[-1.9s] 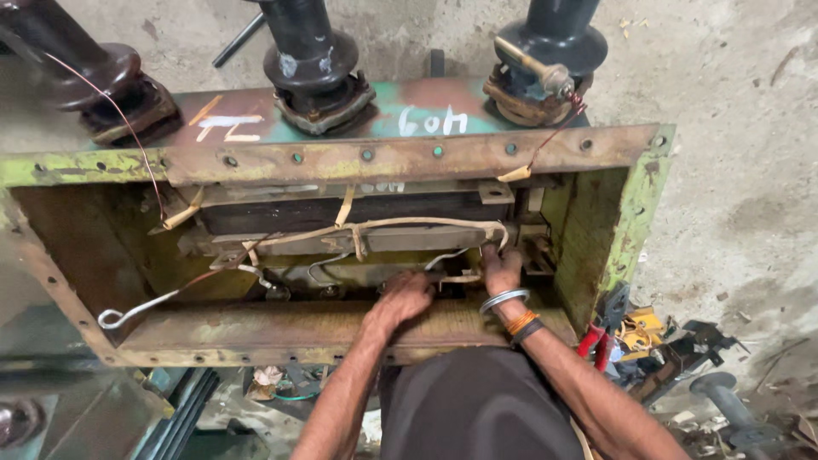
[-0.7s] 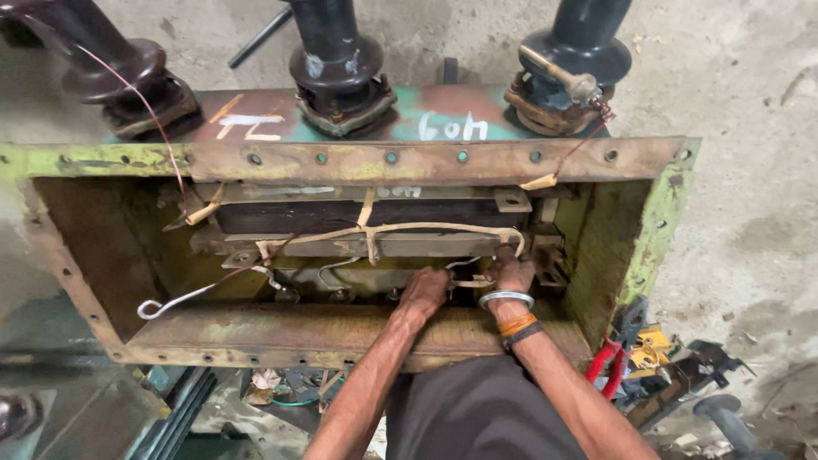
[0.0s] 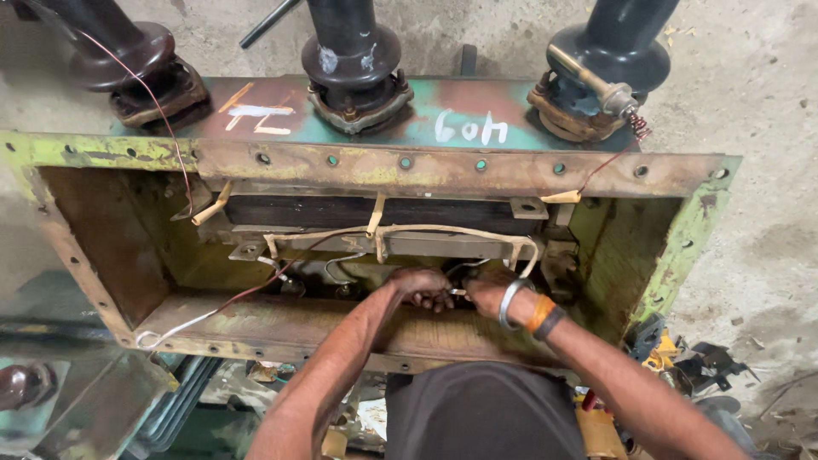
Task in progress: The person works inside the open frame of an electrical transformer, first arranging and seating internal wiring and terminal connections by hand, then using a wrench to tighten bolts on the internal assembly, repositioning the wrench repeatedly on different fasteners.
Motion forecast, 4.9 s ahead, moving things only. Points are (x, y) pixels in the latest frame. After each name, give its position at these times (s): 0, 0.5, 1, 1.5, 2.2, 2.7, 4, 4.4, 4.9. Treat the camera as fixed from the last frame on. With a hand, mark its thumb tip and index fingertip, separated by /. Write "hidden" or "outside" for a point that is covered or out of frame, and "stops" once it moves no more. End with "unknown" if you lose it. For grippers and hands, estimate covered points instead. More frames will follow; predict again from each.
tan paper-wrapped lead wire: (468, 293) (465, 296) (467, 292) (468, 296) (462, 295) (465, 296) (497, 307) (497, 310) (494, 316)
left hand: (457, 289)/(456, 309) (457, 277)/(459, 294) (459, 282)/(465, 289) (434, 281)/(429, 280) (440, 293)/(450, 285) (437, 300)/(447, 293) (466, 295)/(466, 297) (467, 295)/(462, 299) (465, 302)/(467, 304)
right hand: (478, 299)/(471, 289) (463, 302)/(469, 310) (474, 305)/(482, 304) (485, 296)/(476, 288) (475, 305)/(482, 300) (476, 303)/(482, 298) (534, 323)/(529, 317) (528, 323)/(522, 311) (526, 322)/(523, 315)

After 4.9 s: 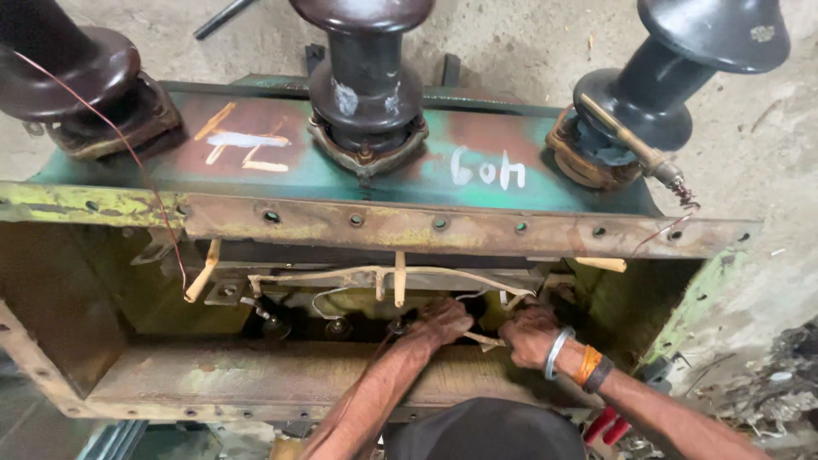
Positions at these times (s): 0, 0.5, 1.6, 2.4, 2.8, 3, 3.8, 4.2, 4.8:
tan paper-wrapped lead wire: (486, 340) (488, 339) (487, 333) (491, 296) (494, 294) (497, 290) (498, 287) (491, 304) (476, 315)
left hand: (455, 325)/(457, 326) (450, 330)/(454, 330) (468, 333)/(465, 330) (479, 304)/(490, 284) (477, 312)/(482, 305) (479, 306)/(483, 302) (489, 297)/(496, 280) (459, 309)/(462, 302) (451, 303)/(450, 308)
right hand: (518, 346)/(515, 339) (519, 344)/(509, 330) (483, 297)/(470, 271) (489, 320)/(493, 308) (488, 315)/(485, 309) (489, 317)/(486, 315) outside (523, 318)/(517, 300) (501, 313)/(497, 311)

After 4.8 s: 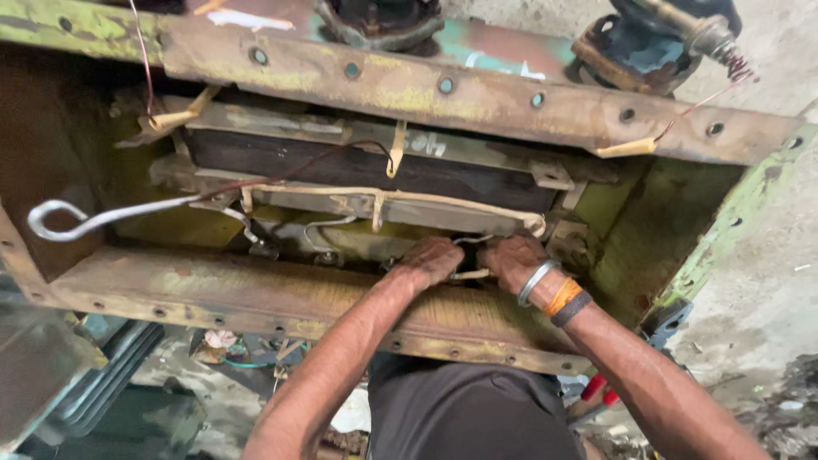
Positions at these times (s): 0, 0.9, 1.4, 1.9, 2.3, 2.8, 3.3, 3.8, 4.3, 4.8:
tan paper-wrapped lead wire: (474, 273) (488, 265) (489, 262) (479, 259) (483, 259) (480, 252) (485, 250) (514, 254) (504, 253) (501, 257)
left hand: (450, 260)/(448, 266) (468, 272)/(463, 268) (473, 270)/(468, 262) (441, 262)/(448, 264) (448, 266)/(446, 267) (464, 275)/(463, 265) (479, 256)/(469, 255) (475, 263)/(487, 246) (487, 267)/(494, 257) (481, 265)/(486, 253)
right hand: (501, 272)/(497, 270) (499, 262)/(495, 250) (500, 262)/(497, 250) (501, 254)/(498, 239) (505, 249)/(508, 248) (503, 259)/(499, 247) (499, 261)/(496, 243) (550, 235)/(547, 220) (513, 257)/(516, 248) (509, 260)/(512, 255)

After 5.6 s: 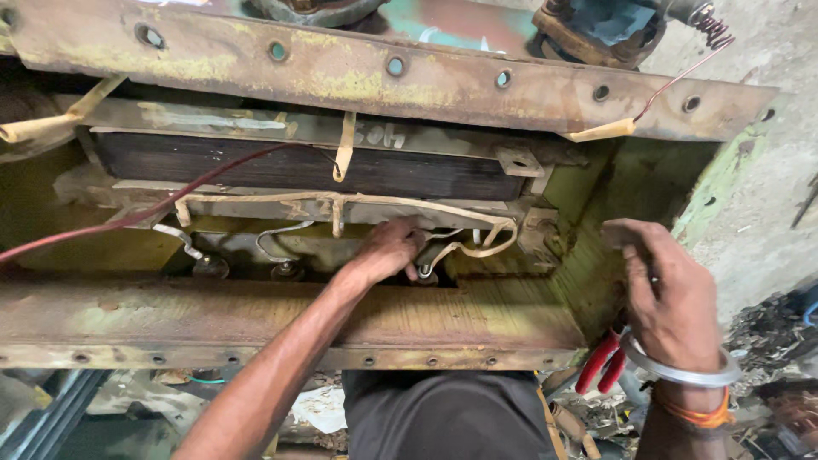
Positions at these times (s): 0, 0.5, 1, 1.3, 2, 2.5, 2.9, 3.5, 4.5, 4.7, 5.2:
tan paper-wrapped lead wire: (468, 250) (445, 251) (443, 256) (438, 259) (431, 271) (435, 267) (446, 253) (454, 262) stops
flat metal washer: hidden hidden hidden hidden hidden hidden hidden hidden hidden (300, 317) (260, 339)
left hand: (425, 235)/(429, 226) (401, 278)/(415, 266) (418, 279)/(416, 272) (413, 274)/(411, 267) (419, 286)/(411, 276) (408, 278)/(411, 283) (327, 283)/(324, 256) (302, 350)/(304, 337) (321, 275)/(316, 271) (298, 316)/(290, 305) (248, 342)/(255, 334)
right hand: (627, 250)/(614, 226) (473, 263)/(462, 240) (472, 261)/(466, 247) (463, 263)/(468, 264) (446, 270)/(455, 275) (450, 272)/(455, 273) (475, 245)/(463, 225) (470, 336)/(453, 321) (340, 323)/(334, 310) (270, 277)/(284, 271) (253, 250)/(307, 244)

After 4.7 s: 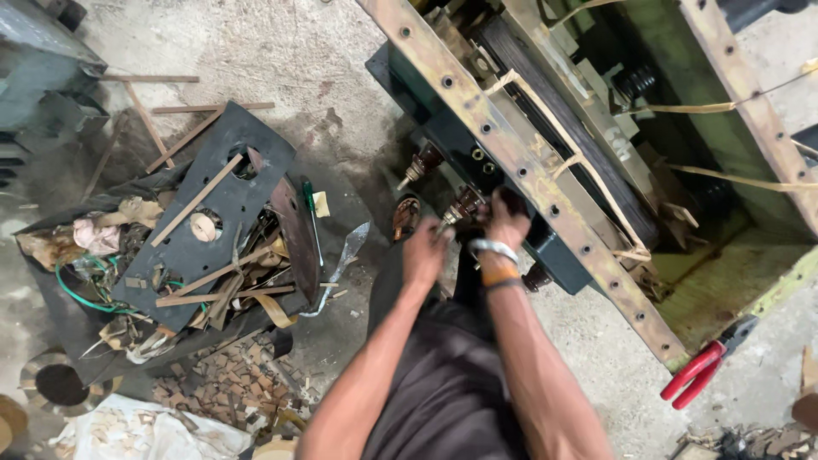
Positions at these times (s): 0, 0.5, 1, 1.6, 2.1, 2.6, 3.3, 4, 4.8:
tan paper-wrapped lead wire: (629, 254) (629, 254) (629, 254) (629, 254) (629, 254) (629, 254) (589, 255) (618, 269) (657, 255)
flat metal washer: (445, 233) (411, 222) (459, 182) (440, 181) (577, 221) (518, 256) hidden hidden hidden
left hand: (450, 229)/(441, 219) (407, 216)/(406, 217) (458, 168)/(459, 160) (440, 168)/(437, 167) (576, 224)/(580, 211) (517, 243)/(520, 242) (511, 270)/(510, 258) (524, 275)/(514, 265) (522, 271)/(521, 265)
right hand: (494, 178)/(491, 185) (503, 153)/(524, 180) (503, 163)/(512, 170) (487, 177)/(491, 191) (567, 331)/(567, 311) (633, 302)/(632, 287) (563, 265)/(562, 254) (545, 273)/(540, 263) (571, 269)/(568, 260)

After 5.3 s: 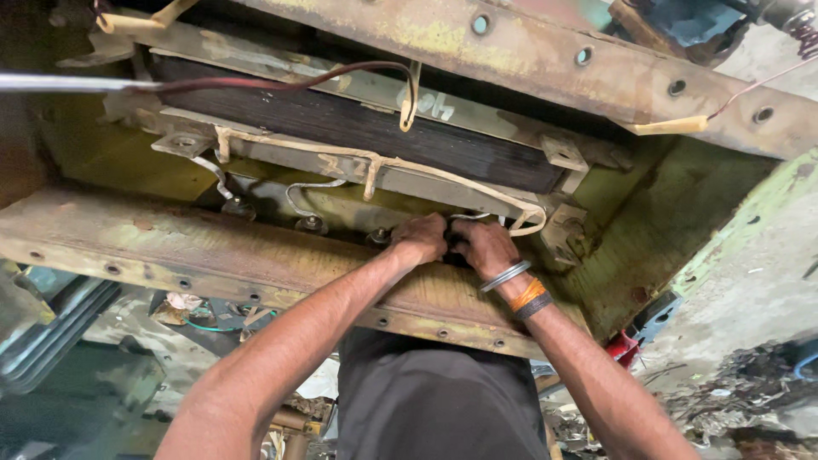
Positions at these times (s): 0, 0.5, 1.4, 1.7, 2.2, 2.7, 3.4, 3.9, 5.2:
small metal nut: hidden (446, 248) (459, 241) stops
left hand: (439, 248)/(437, 236) (222, 216)/(224, 193) (221, 213)/(216, 204) (224, 213)/(218, 206) (233, 208)/(228, 202) (235, 208)/(226, 210) (243, 202)/(234, 204) (237, 207)/(224, 209) (238, 207)/(231, 206)
right hand: (459, 246)/(454, 233) (455, 237)/(447, 234) (461, 234)/(461, 229) (470, 236)/(461, 226) (465, 233)/(475, 224) (467, 234)/(459, 228) (460, 230)/(466, 224) (470, 231)/(464, 220) (470, 234)/(466, 222)

